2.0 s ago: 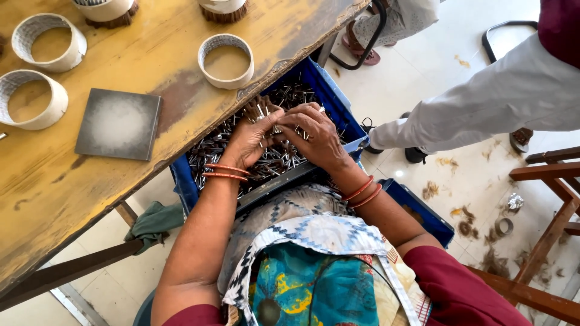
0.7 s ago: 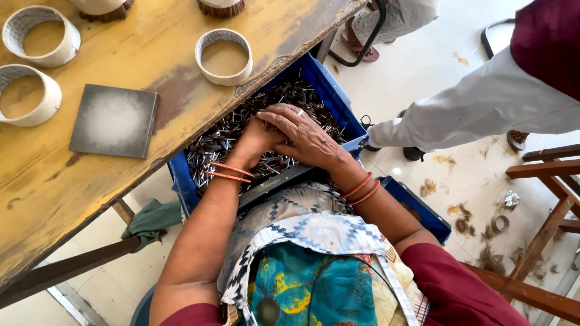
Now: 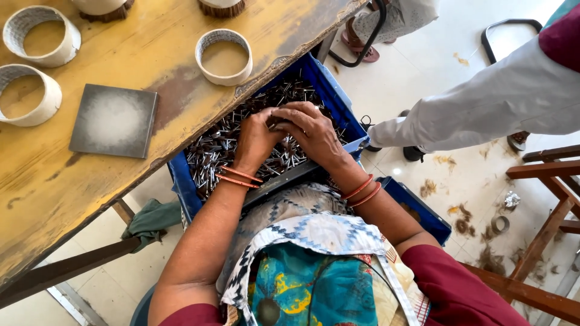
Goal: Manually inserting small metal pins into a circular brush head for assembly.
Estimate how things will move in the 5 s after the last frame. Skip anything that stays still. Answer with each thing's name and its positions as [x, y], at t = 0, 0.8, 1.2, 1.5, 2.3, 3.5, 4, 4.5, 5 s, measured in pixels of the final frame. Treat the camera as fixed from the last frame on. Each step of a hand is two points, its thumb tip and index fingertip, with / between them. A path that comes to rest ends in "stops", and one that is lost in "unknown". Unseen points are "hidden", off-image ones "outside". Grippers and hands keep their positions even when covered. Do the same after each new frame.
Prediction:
bunch of brown bristle tufts with metal ferrules: [275, 121] [269, 111] [269, 118] [285, 118] [268, 119] [278, 126] [272, 132] [266, 122] [270, 119]
left hand: [285, 130]/[284, 112] [285, 121]/[281, 111] [280, 115]/[279, 111] [293, 129]/[292, 117] [279, 113]/[282, 108] [293, 135]/[292, 127] [283, 125]/[286, 114] [284, 134]/[282, 118] [284, 129]/[281, 116]
right hand: [283, 127]/[278, 113] [286, 120]/[285, 104] [290, 122]/[291, 114] [287, 113]/[283, 103] [296, 112]/[297, 104] [289, 119]/[287, 109] [268, 157]/[267, 104] [270, 158]/[259, 128] [285, 135]/[285, 123]

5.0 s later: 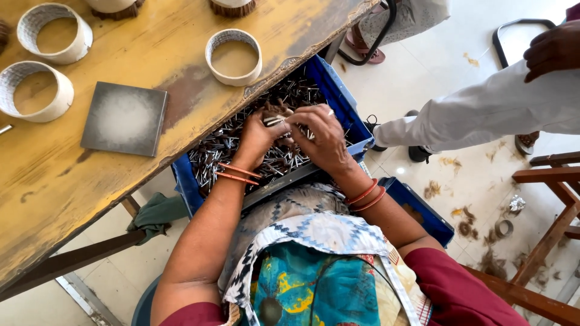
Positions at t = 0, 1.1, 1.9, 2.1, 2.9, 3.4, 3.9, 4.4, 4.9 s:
bunch of brown bristle tufts with metal ferrules: [275, 116] [267, 116] [268, 116] [277, 126] [274, 125] [274, 119] [277, 116] [267, 116] [281, 129]
left hand: [290, 125]/[286, 113] [282, 112]/[283, 105] [282, 113]/[284, 107] [294, 135]/[295, 118] [287, 117]/[290, 107] [273, 106]/[278, 102] [293, 120]/[292, 112] [280, 111]/[281, 106] [295, 130]/[299, 116]
right hand: [291, 132]/[291, 120] [303, 108]/[305, 99] [283, 133]/[288, 108] [276, 156]/[268, 112] [277, 156]/[275, 99] [288, 143]/[275, 137] [301, 114]/[299, 104] [289, 131]/[289, 116] [282, 150]/[270, 103]

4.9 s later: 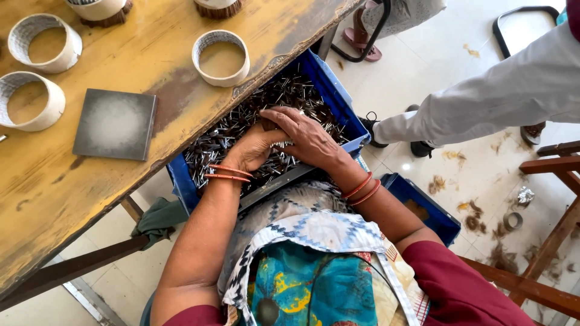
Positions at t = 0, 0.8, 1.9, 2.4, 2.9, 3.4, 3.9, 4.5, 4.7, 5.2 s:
bunch of brown bristle tufts with metal ferrules: [274, 132] [279, 131] [266, 116] [258, 116] [269, 129] [283, 130] [287, 132] [268, 123] [266, 117] [275, 122]
left hand: [288, 133]/[292, 118] [290, 136]/[287, 122] [261, 104]/[271, 102] [262, 108]/[261, 102] [288, 137]/[290, 122] [289, 136]/[279, 95] [293, 137]/[279, 87] [282, 130]/[281, 112] [277, 115]/[279, 107] [290, 124]/[273, 89]
right hand: [276, 152]/[261, 107] [278, 129]/[273, 117] [276, 134]/[278, 118] [288, 122]/[292, 117] [270, 156]/[259, 119] [281, 121]/[280, 117] [284, 116]/[282, 112] [276, 139]/[274, 130] [291, 124]/[290, 116] [287, 120]/[287, 108]

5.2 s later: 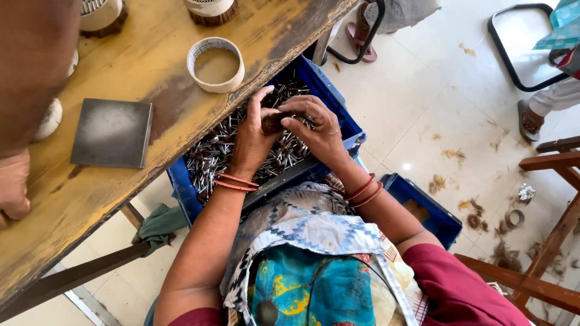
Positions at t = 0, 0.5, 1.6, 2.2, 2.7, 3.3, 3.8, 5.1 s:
bunch of brown bristle tufts with metal ferrules: [274, 122] [273, 120] [290, 126] [308, 116] [232, 60] [211, 57] stops
left hand: [288, 124]/[271, 88] [290, 126]/[283, 115] [303, 134]/[303, 117] [287, 134]/[236, 49] [242, 89]/[146, 13] [227, 88]/[107, 37] [280, 172]/[270, 150] [270, 146]/[242, 117]
right hand: [285, 120]/[285, 108] [291, 110]/[288, 103] [275, 154]/[256, 113] [295, 92]/[307, 104] [197, 52]/[211, 38] [176, 87]/[132, 22] [301, 188]/[300, 175] [279, 136]/[275, 118]

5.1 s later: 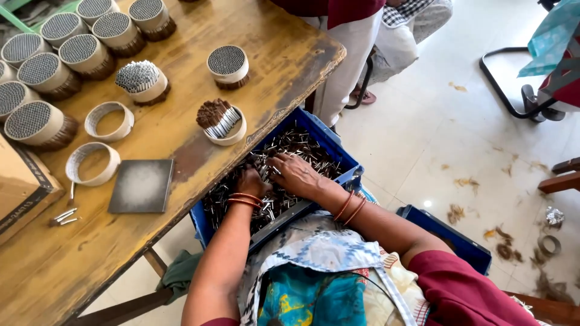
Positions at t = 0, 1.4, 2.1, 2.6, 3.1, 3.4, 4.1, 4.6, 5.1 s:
bunch of brown bristle tufts with metal ferrules: hidden [272, 172] [270, 168] [256, 159] [261, 162] [256, 159] [262, 162] [260, 168] [264, 167]
left hand: [272, 187]/[245, 164] [285, 180]/[275, 163] [285, 175]/[275, 156] [272, 156]/[272, 153] [274, 161]/[275, 156] [271, 161]/[267, 153] [281, 175]/[275, 161] [265, 153]/[268, 151] [277, 169]/[271, 155]
right hand: [274, 178]/[268, 162] [274, 170]/[267, 159] [270, 169]/[265, 153] [269, 167]/[268, 161] [278, 157]/[271, 152] [267, 161]/[264, 154] [267, 173]/[256, 159] [265, 168]/[261, 159] [273, 167]/[262, 163]

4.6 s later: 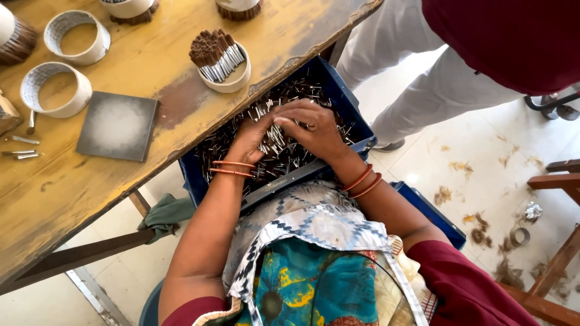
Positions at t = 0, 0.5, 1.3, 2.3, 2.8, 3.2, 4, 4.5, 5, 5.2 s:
bunch of brown bristle tufts with metal ferrules: [268, 127] [274, 126] [280, 122] [272, 120] [273, 125] [267, 127] [279, 119] [262, 121] [275, 134] [276, 122]
left hand: [277, 111]/[280, 109] [286, 130]/[281, 115] [290, 133]/[282, 115] [287, 131]/[277, 116] [288, 133]/[280, 118] [265, 110]/[269, 112] [291, 131]/[282, 112] [277, 127]/[274, 127] [284, 126]/[285, 113] [289, 131]/[286, 113]
right hand: [278, 127]/[276, 117] [285, 128]/[274, 122] [281, 125]/[280, 101] [282, 129]/[275, 119] [279, 130]/[271, 113] [279, 156]/[258, 146] [285, 117]/[285, 94] [286, 137]/[275, 130] [273, 150]/[266, 107] [274, 149]/[267, 100]

